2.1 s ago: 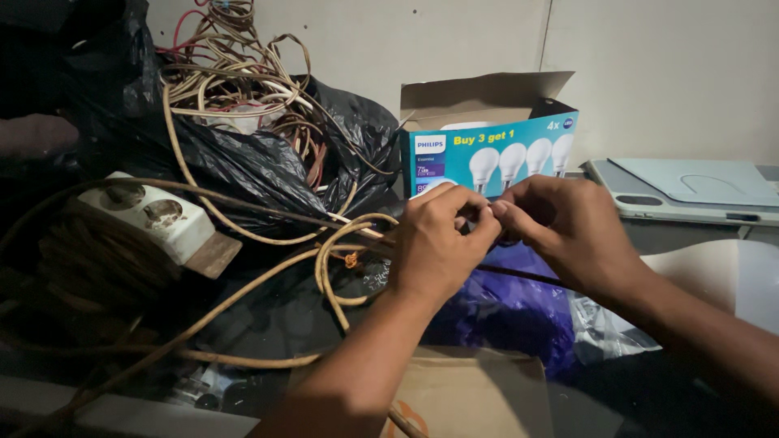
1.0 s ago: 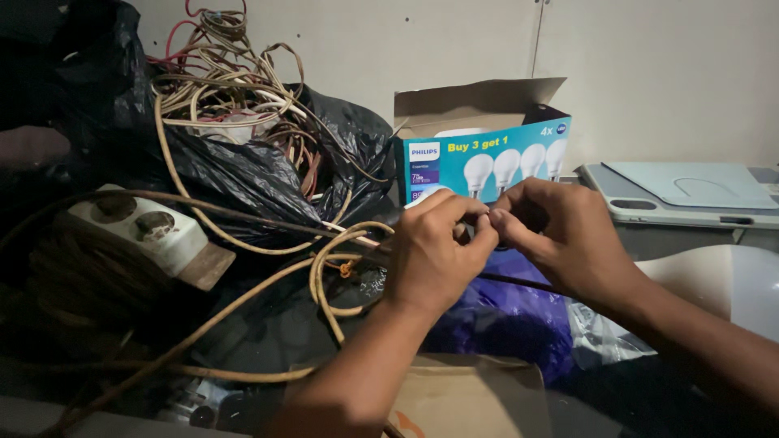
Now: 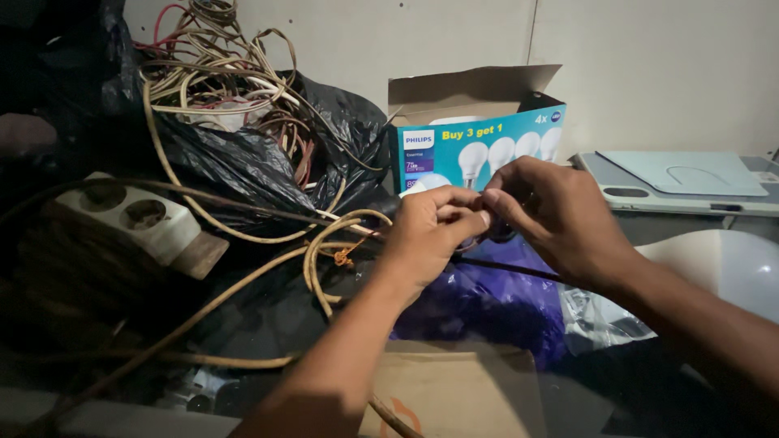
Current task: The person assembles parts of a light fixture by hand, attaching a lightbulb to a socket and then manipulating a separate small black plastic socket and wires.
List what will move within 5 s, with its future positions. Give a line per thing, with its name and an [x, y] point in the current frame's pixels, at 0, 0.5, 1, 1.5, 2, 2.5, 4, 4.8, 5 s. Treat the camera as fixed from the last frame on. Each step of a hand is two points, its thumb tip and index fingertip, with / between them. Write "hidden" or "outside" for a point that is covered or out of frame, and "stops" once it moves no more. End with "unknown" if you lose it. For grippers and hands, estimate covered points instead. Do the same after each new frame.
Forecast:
left hand: [484, 218]/[485, 203] [490, 210]/[494, 211] [482, 203]/[496, 210] [480, 203]/[486, 194] [483, 204]/[481, 206] [485, 209]/[478, 210] [482, 208]/[475, 211] [487, 208]/[476, 213] [488, 213]/[476, 211]
right hand: [492, 199]/[497, 196] [498, 198]/[494, 199] [498, 201]/[496, 202] [496, 204]/[497, 204] [488, 222]/[489, 217] [491, 212]/[494, 213] [490, 215]/[487, 204] [494, 210]/[493, 204] [496, 209]/[496, 205]

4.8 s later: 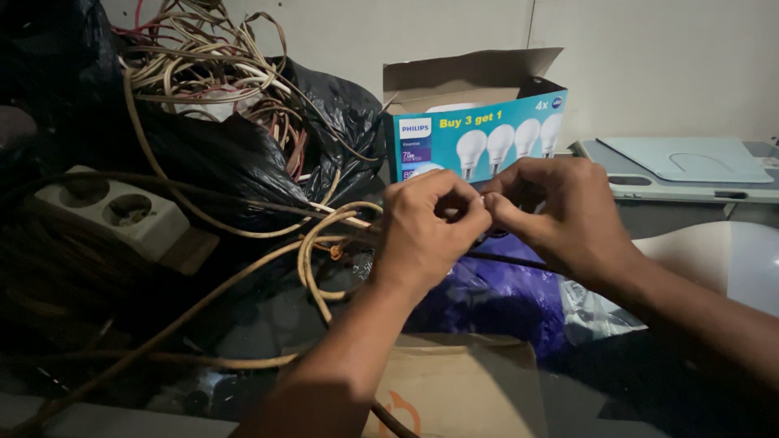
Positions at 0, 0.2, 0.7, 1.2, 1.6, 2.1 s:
left hand: [485, 199]/[473, 204] [486, 204]/[473, 202] [488, 207]/[474, 200] [493, 214]/[476, 206] [484, 202]/[479, 189] [492, 212]/[483, 201]
right hand: [492, 201]/[491, 195] [494, 199]/[494, 196] [497, 203]/[498, 206] [495, 209]/[501, 209] [495, 196]/[497, 200] [502, 207]/[504, 213]

